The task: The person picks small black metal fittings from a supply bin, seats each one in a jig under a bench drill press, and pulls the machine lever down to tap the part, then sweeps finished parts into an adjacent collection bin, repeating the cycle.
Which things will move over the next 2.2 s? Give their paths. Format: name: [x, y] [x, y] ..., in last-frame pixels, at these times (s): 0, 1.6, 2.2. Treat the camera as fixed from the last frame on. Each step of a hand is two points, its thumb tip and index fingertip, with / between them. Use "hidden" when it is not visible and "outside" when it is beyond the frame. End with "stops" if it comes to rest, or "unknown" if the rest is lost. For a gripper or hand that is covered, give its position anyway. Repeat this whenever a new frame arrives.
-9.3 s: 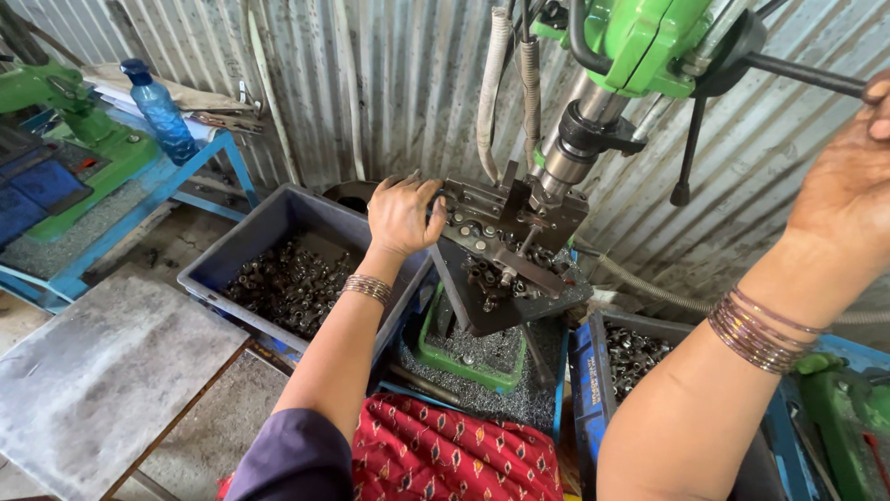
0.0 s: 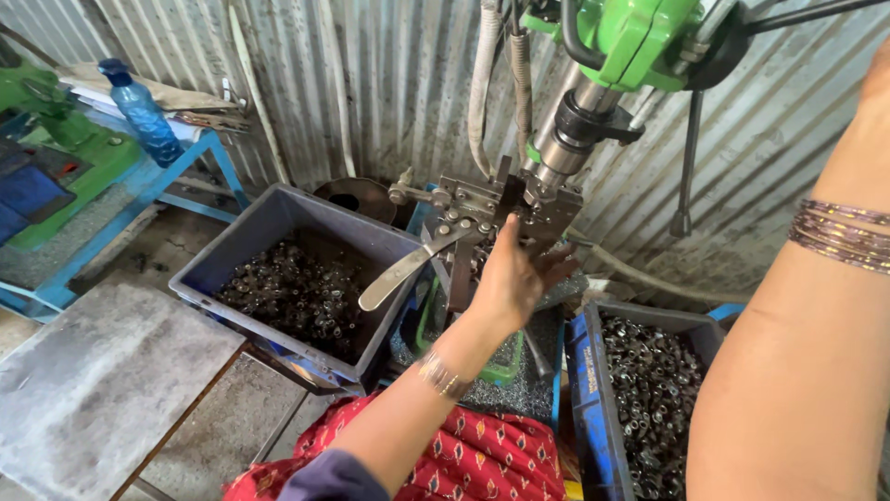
small black metal fitting: hidden [532, 239] [524, 217]
left hand: [510, 219]/[538, 213] [542, 237]/[541, 228] [523, 215]/[541, 212]

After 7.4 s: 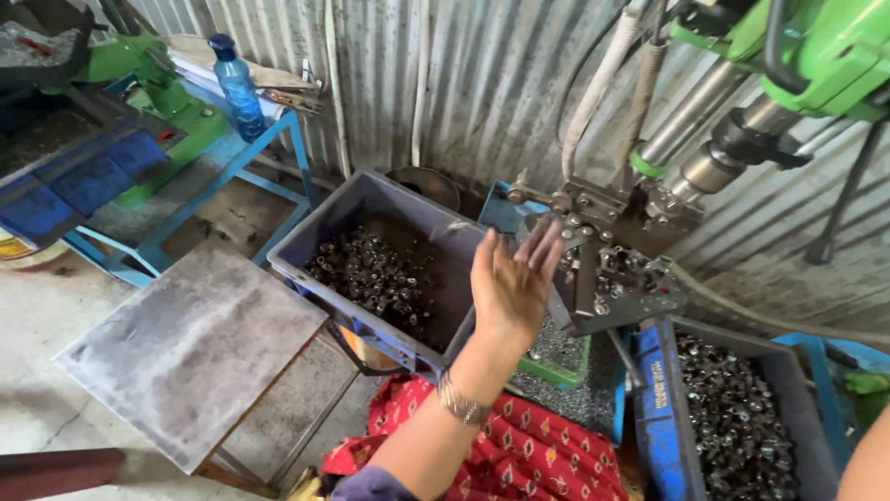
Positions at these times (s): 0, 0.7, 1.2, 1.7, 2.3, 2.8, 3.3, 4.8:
black three-spoke drill feed lever: hidden [872, 168] [889, 121] [855, 104] [832, 95] [862, 72] outside outside
flat steel jig clamp lever: [531, 245] [531, 245] [531, 245] [531, 245] [531, 245] [531, 245] [531, 245] [534, 222]
small black metal fitting: hidden hidden hidden [607, 277] [582, 241] [589, 233] hidden hidden
left hand: [492, 233]/[514, 225] [584, 382]/[594, 342] [571, 332]/[592, 314] [617, 288]/[615, 272] [585, 245]/[578, 242] [593, 240]/[571, 230] [652, 269]/[647, 267] [542, 203]/[532, 169]

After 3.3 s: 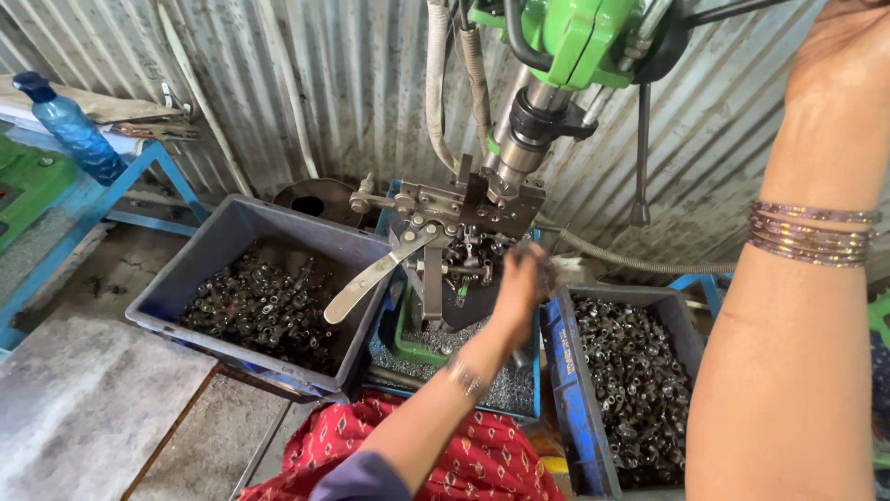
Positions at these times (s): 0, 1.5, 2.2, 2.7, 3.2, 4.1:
black three-spoke drill feed lever: [716, 17] [736, 40] [737, 48] [737, 52] [736, 56] [713, 92]
flat steel jig clamp lever: [367, 278] [385, 226] stops
left hand: [539, 243]/[540, 240] [417, 199]/[403, 166] stops
right hand: outside/[835, 6] [875, 78]/[839, 83] [868, 86]/[831, 89] unknown

